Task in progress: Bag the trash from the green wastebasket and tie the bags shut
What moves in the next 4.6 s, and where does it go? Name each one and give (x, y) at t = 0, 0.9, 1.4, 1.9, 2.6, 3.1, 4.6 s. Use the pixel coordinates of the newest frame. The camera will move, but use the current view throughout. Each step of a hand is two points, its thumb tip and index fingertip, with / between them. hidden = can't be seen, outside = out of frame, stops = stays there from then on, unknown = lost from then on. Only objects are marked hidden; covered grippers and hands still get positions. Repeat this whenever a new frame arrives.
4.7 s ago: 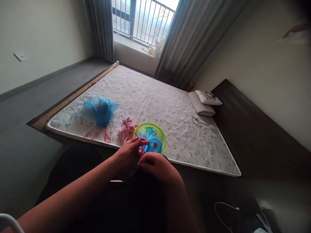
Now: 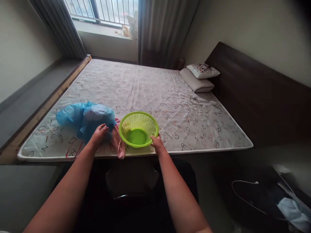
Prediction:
left hand: (109, 126)/(107, 124) (120, 131)/(117, 128) (126, 133)/(124, 125) (123, 135)/(124, 127) (123, 134)/(123, 125) stops
right hand: (150, 136)/(150, 131) (148, 131)/(148, 124) (153, 127)/(152, 125) stops

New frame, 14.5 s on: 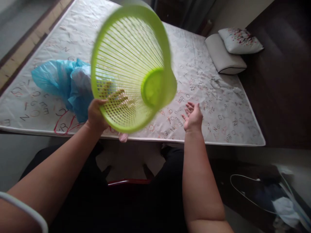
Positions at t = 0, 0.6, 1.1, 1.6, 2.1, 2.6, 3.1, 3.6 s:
green plastic wastebasket: (134, 70) (109, 60) (110, 65) (118, 68) (123, 72) (141, 77) (155, 96) (165, 110)
left hand: (109, 100)/(119, 90) (96, 93)/(100, 91) (97, 93)/(103, 92) (100, 95)/(107, 96) (105, 97)/(111, 97) (122, 102)/(126, 96) unknown
right hand: (197, 102)/(187, 103) (167, 120)/(165, 118) (144, 138)/(143, 128) (136, 140)/(141, 128) (132, 148)/(137, 138) (131, 150)/(134, 142) unknown

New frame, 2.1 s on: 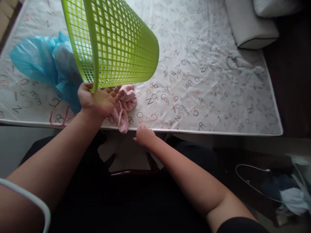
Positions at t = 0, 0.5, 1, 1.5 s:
green plastic wastebasket: (112, 43) (137, 51) (157, 78) (170, 97)
left hand: (93, 81)/(102, 81) (115, 87)/(121, 80) unknown

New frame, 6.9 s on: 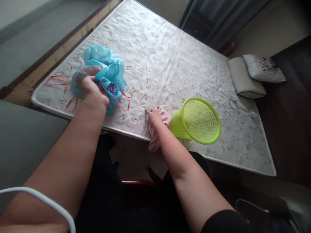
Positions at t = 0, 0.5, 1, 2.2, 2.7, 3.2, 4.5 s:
blue drawstring bag with white trash: (97, 84) (98, 82) hidden (141, 89) (145, 93) (143, 95) (142, 97)
pink cloth: (159, 126) (162, 125) (167, 125) stops

